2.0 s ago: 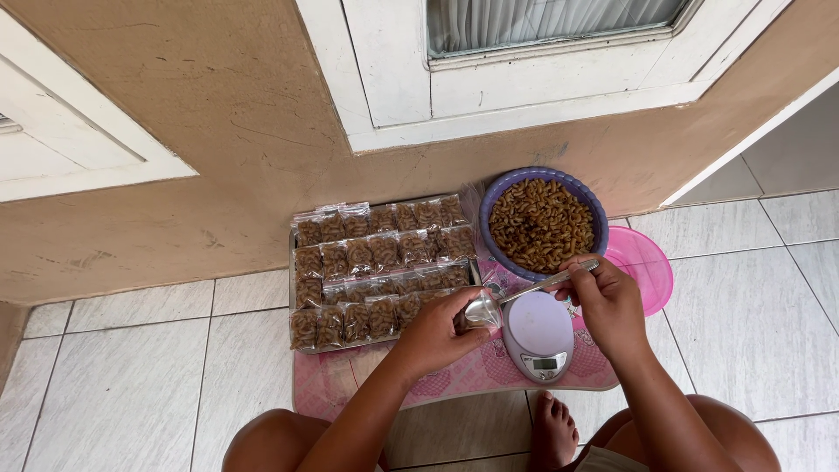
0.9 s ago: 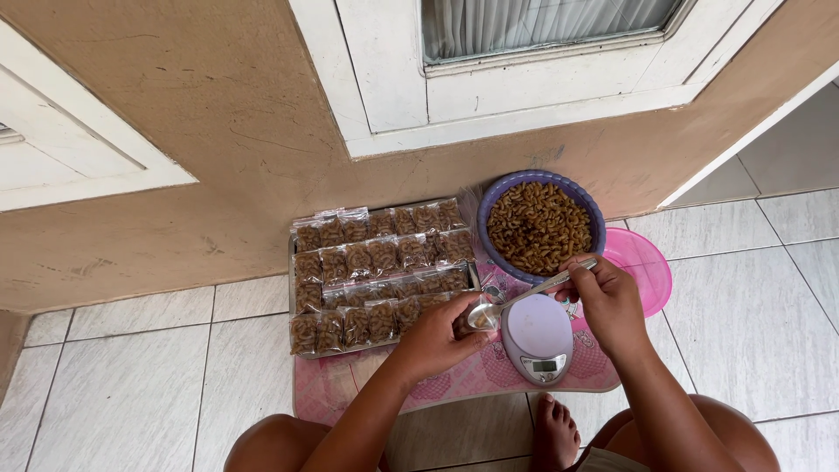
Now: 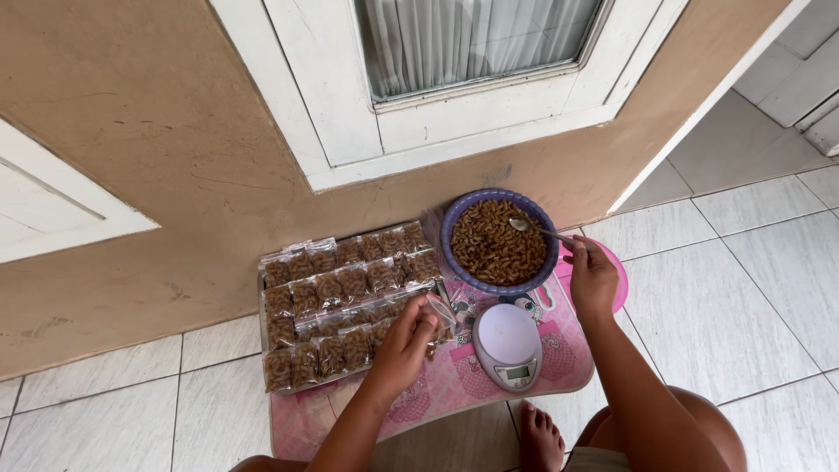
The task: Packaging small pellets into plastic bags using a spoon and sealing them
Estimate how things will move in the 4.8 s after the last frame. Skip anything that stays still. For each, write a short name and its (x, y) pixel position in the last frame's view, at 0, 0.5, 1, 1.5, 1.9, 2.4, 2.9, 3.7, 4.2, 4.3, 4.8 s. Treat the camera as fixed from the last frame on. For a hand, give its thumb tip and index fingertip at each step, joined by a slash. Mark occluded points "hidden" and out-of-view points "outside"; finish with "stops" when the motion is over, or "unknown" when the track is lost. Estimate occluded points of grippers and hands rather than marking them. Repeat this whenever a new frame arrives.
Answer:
small clear zip bag of pellets: (438, 321) (458, 330) (502, 337) (507, 326) (504, 324) (504, 324) (504, 324) (504, 324) (504, 332) (499, 324) (454, 333)
left hand: (430, 318)/(439, 303) (454, 332)/(455, 332) (487, 325)/(487, 318) (491, 315)/(491, 310) (478, 311)/(471, 296) (479, 313)/(472, 297) (480, 313)/(473, 298) (485, 314)/(477, 298) (495, 325)/(499, 314) (494, 325)/(500, 316) (452, 328)/(453, 322)
right hand: (579, 245)/(571, 241) (541, 264)/(557, 244) (508, 323)/(504, 320) (512, 313)/(509, 311) (531, 300)/(525, 290) (530, 303)/(525, 292) (532, 302)/(527, 291) (531, 301)/(526, 289) (523, 324)/(513, 301) (516, 327)/(507, 312) (462, 325)/(456, 320)

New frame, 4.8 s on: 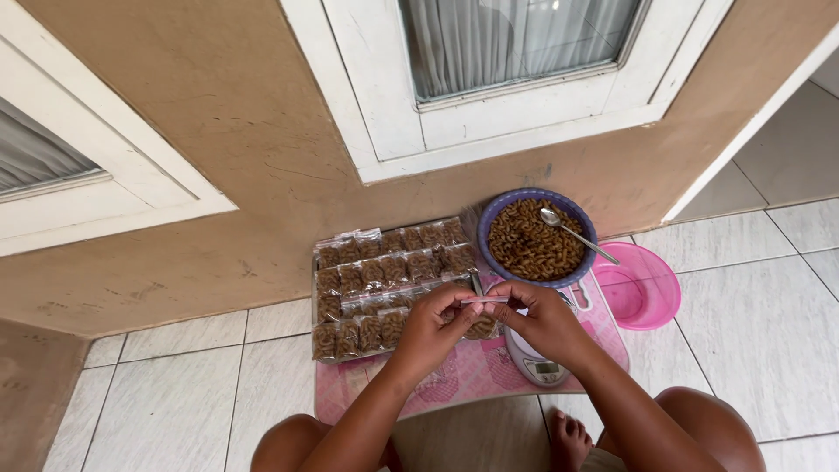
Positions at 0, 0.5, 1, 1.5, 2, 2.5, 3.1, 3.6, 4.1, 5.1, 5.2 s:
small clear zip bag of pellets: (481, 316) (443, 311) (443, 314) (442, 314) (443, 317) (444, 318) (441, 316) (445, 312) (447, 313) (441, 296) (443, 296)
left hand: (479, 309)/(480, 305) (438, 305)/(440, 297) (435, 308)/(434, 298) (440, 309)/(437, 301) (438, 308)/(438, 304) (438, 311)/(437, 306) (437, 309)/(438, 307) (436, 312)/(435, 307) (434, 310)/(432, 308) (447, 325)/(440, 320) (446, 326)/(443, 308)
right hand: (488, 308)/(484, 304) (446, 303)/(444, 291) (448, 307)/(442, 297) (453, 309)/(448, 304) (452, 311)/(446, 308) (452, 311)/(446, 309) (450, 311)/(446, 310) (458, 307)/(456, 305) (463, 306)/(457, 306) (453, 317)/(450, 284) (454, 318)/(449, 284)

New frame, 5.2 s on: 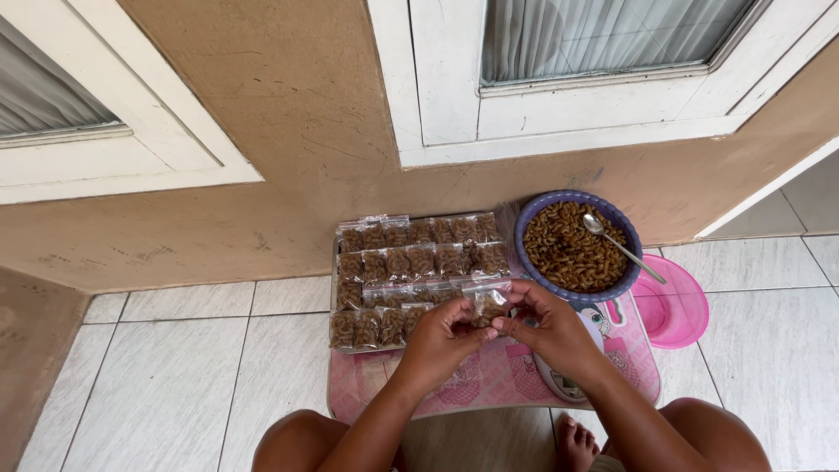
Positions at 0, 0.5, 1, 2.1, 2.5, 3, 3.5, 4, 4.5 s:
left hand: (492, 337)/(489, 315) (493, 332)/(484, 314) (490, 328)/(485, 310) (490, 318)/(486, 308) (482, 312)/(482, 313) (487, 317)/(478, 306) (481, 310)/(476, 294) (475, 316)/(462, 269) (475, 315)/(471, 306)
right hand: (499, 327)/(495, 288) (497, 321)/(498, 293) (501, 317)/(504, 301) (497, 326)/(494, 299) (485, 338)/(485, 303) (489, 333)/(492, 291) (490, 316)/(485, 281) (490, 324)/(487, 282) (493, 326)/(492, 280)

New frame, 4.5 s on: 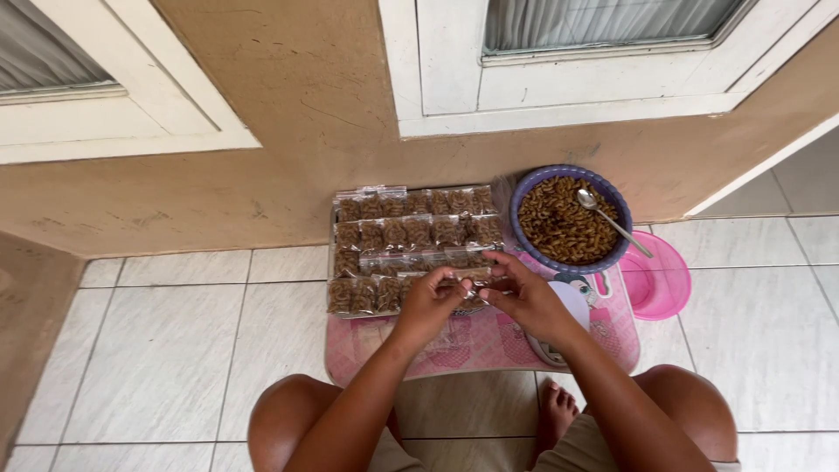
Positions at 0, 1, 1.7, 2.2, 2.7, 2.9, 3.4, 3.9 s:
small clear zip bag of pellets: (473, 285) (466, 229) (469, 234) (467, 234) (450, 236) stops
left hand: (468, 288)/(465, 279) (453, 223)/(449, 218) (457, 227)/(454, 213) (455, 230)/(456, 215) (396, 299)/(403, 279) (387, 328)/(388, 312) (400, 331)/(399, 319) (398, 319)/(401, 315)
right hand: (485, 298)/(486, 254) (477, 235)/(475, 214) (482, 235)/(475, 218) (487, 236)/(476, 221) (583, 253)/(586, 231) (595, 251)/(600, 232) (593, 252)/(598, 234) (593, 255)/(596, 237)

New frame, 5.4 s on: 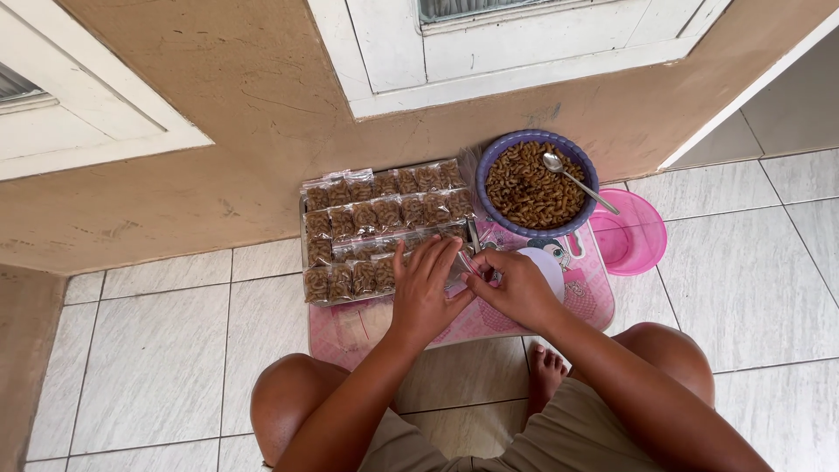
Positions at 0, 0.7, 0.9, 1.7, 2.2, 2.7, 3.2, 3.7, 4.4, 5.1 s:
metal spoon: (579, 184) (579, 184) (579, 184) (579, 184) (579, 184) (578, 185) (586, 168) (543, 185) (547, 189) (539, 191)
small clear zip bag: (464, 266) (457, 270) (451, 281) (455, 274) (453, 265) (431, 243) (427, 243) (429, 245) (431, 246) (438, 247)
left hand: (474, 283)/(461, 240) (467, 287)/(454, 245) (464, 296)/(459, 253) (465, 292)/(461, 252) (468, 274)/(464, 241) (447, 253)/(437, 223) (447, 257)/(431, 220) (446, 258)/(434, 225) (448, 260)/(434, 229) (455, 261)/(444, 233)
right hand: (471, 279)/(472, 275) (465, 291)/(462, 270) (461, 295)/(456, 287) (461, 291)/(459, 280) (507, 258)/(510, 244) (600, 207)/(613, 209) (619, 167)/(610, 166) (561, 180)/(559, 182) (582, 183)/(573, 185) (593, 175)/(573, 185)

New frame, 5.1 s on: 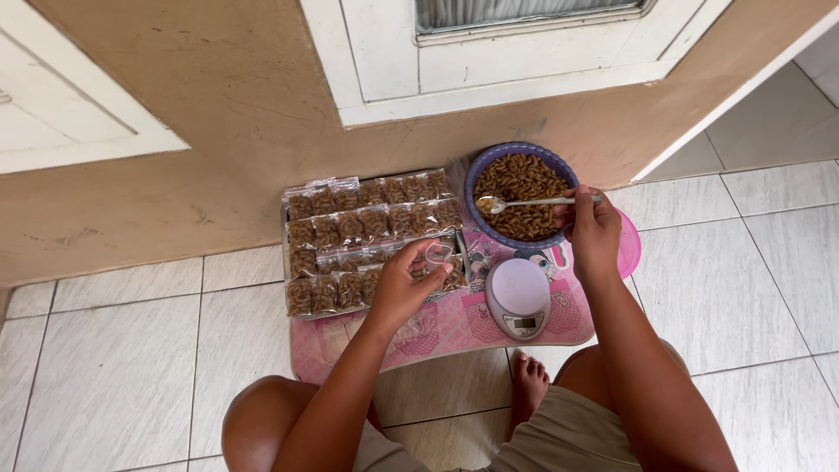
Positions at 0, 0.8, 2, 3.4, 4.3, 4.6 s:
metal spoon: (532, 202) (532, 189) (523, 197) (482, 229) (521, 204) (526, 198)
right hand: (586, 187)/(567, 196) (576, 191)/(560, 189) (560, 199)/(548, 199) (532, 241)/(517, 236) (559, 202)/(545, 203) (569, 198)/(555, 199)

